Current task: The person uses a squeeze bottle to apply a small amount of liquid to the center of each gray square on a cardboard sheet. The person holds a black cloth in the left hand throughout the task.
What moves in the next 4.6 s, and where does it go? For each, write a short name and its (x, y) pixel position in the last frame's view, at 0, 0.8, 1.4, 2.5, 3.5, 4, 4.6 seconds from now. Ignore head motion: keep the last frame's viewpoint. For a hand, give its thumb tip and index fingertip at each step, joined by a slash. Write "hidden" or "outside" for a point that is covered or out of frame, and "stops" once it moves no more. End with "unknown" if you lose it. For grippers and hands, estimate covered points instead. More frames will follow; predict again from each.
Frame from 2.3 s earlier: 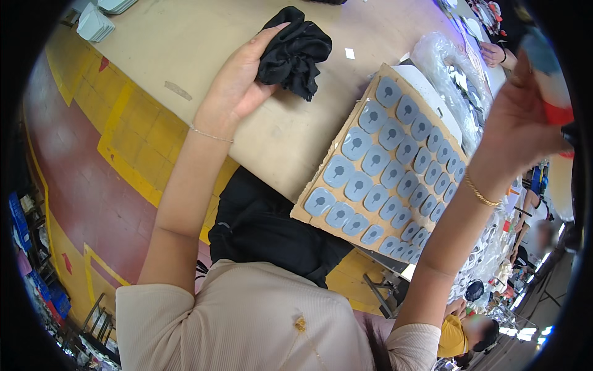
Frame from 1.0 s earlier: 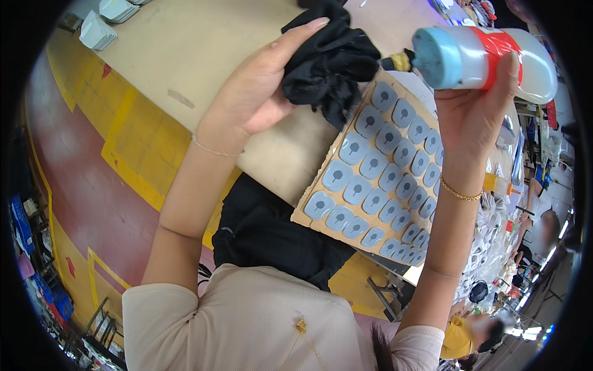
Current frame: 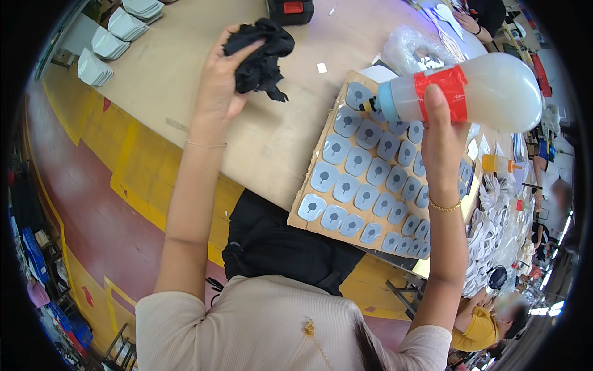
squeeze bottle with red tape: (459, 94) (437, 97) (445, 106) (442, 111) (445, 113) (439, 141) (448, 140)
black cloth: (261, 58) (265, 66) (267, 67) (269, 68) stops
left hand: (256, 41)/(250, 31) (265, 48)/(260, 43) (266, 48)/(263, 44) (269, 50)/(266, 46) (273, 50)/(271, 45) (275, 44)/(271, 42) (276, 44)/(272, 40)
right hand: (431, 86)/(435, 73) (395, 95)/(417, 79) (405, 102)/(427, 87) (413, 110)/(427, 94) (434, 115)/(438, 96) (399, 147)/(425, 109) (428, 151)/(445, 110)

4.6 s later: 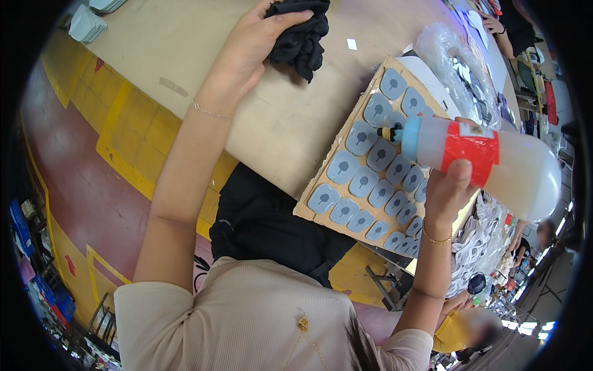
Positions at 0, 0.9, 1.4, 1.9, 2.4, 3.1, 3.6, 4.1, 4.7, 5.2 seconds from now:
squeeze bottle with red tape: (480, 156) (496, 167) (505, 182) (465, 160) (456, 192) (458, 196) (452, 191) (484, 205) (452, 201) (453, 204)
right hand: (464, 165)/(478, 122) (516, 193)/(504, 140) (509, 194)/(512, 157) (434, 164)/(451, 135) (433, 206)/(445, 148) (439, 214)/(452, 154) (431, 216)/(443, 147) (500, 245)/(481, 174) (428, 214)/(441, 166) (452, 233)/(425, 177)

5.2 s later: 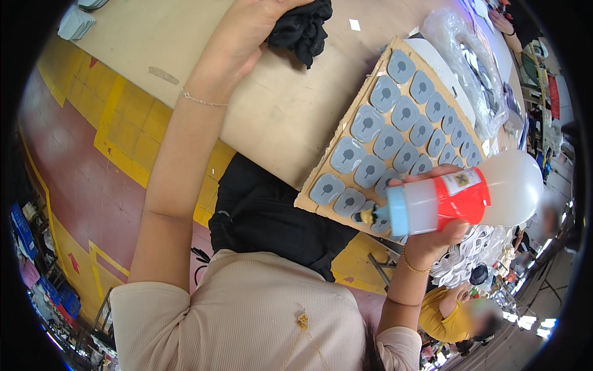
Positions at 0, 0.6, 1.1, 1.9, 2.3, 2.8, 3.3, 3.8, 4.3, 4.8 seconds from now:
squeeze bottle with red tape: (465, 198) (441, 233) (461, 202) (511, 266) (469, 245) (448, 230) (475, 244) (492, 278) (456, 228) (490, 277)
right hand: (464, 231)/(434, 168) (410, 254)/(435, 191) (431, 213)/(450, 159) (501, 305)/(531, 220) (453, 265)/(484, 207) (414, 237)/(450, 184) (474, 270)/(486, 208) (490, 302)/(501, 249) (433, 238)/(454, 191) (484, 304)/(498, 250)

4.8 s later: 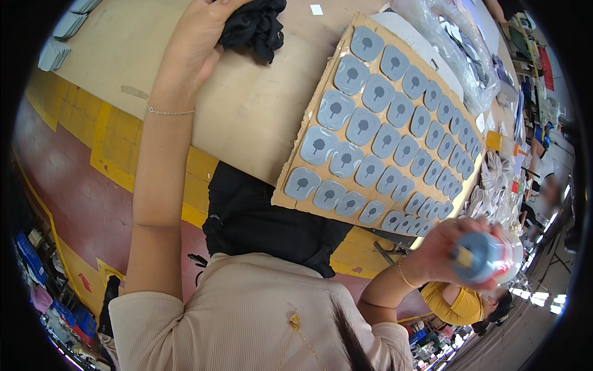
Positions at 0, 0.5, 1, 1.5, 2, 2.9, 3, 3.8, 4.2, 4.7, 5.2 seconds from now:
squeeze bottle with red tape: (493, 260) (434, 256) (419, 249) (458, 234) (457, 210) (456, 213) (460, 215) (457, 204) (472, 216) (447, 244) (488, 252)
black cloth: (254, 25) (247, 21) (244, 20) (244, 21) (243, 20) (245, 24) (246, 24) (249, 23) (247, 24) (240, 18) (242, 15)
right hand: (489, 290)/(500, 229) (417, 268)/(442, 218) (384, 260)/(423, 209) (447, 249)/(455, 200) (441, 221)/(453, 179) (447, 231)/(455, 176) (456, 238)/(461, 179) (426, 214)/(452, 168) (481, 249)/(452, 190) (425, 254)/(445, 211) (484, 280)/(486, 222)

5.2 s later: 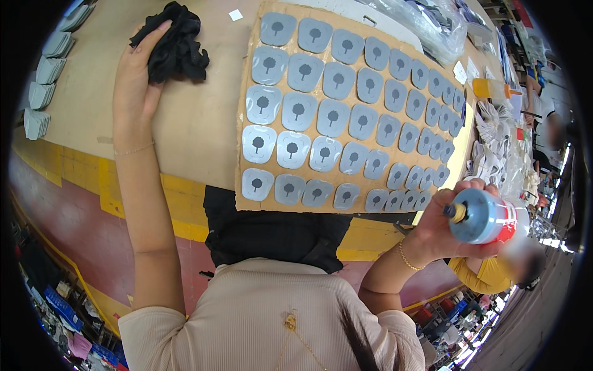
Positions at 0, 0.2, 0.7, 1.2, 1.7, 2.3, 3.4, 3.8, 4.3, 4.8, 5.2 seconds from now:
squeeze bottle with red tape: (496, 220) (474, 202) (458, 188) (465, 192) (459, 186) (453, 174) (472, 176) (479, 146) (480, 135) (471, 125) (471, 134)
right hand: (496, 255)/(487, 185) (467, 220)/(469, 169) (447, 204)/(455, 153) (453, 203)/(460, 163) (452, 205)/(447, 159) (418, 187)/(439, 136) (473, 198)/(460, 139) (460, 145)/(474, 121) (463, 135)/(473, 111) (457, 126)/(466, 102) (446, 138)/(466, 110)

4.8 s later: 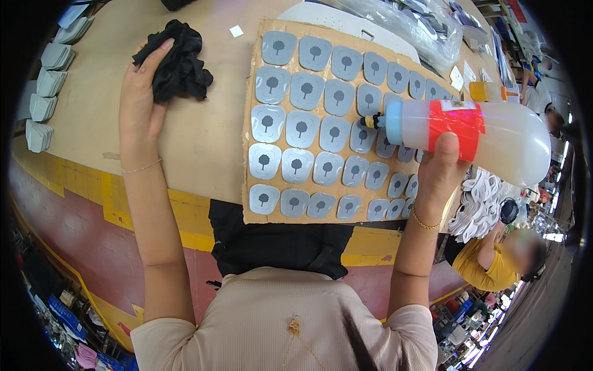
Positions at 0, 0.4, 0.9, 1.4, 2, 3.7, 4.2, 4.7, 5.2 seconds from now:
squeeze bottle with red tape: (467, 133) (467, 142) (466, 141) (437, 164) (459, 147) (442, 140) (451, 128) (443, 127) (435, 114)
right hand: (453, 136)/(462, 110) (442, 149)/(462, 118) (452, 157)/(454, 115) (410, 184)/(417, 123) (435, 155)/(456, 121) (391, 155)/(421, 104) (413, 144)/(436, 96) (418, 147)/(430, 95) (384, 128)/(410, 92)

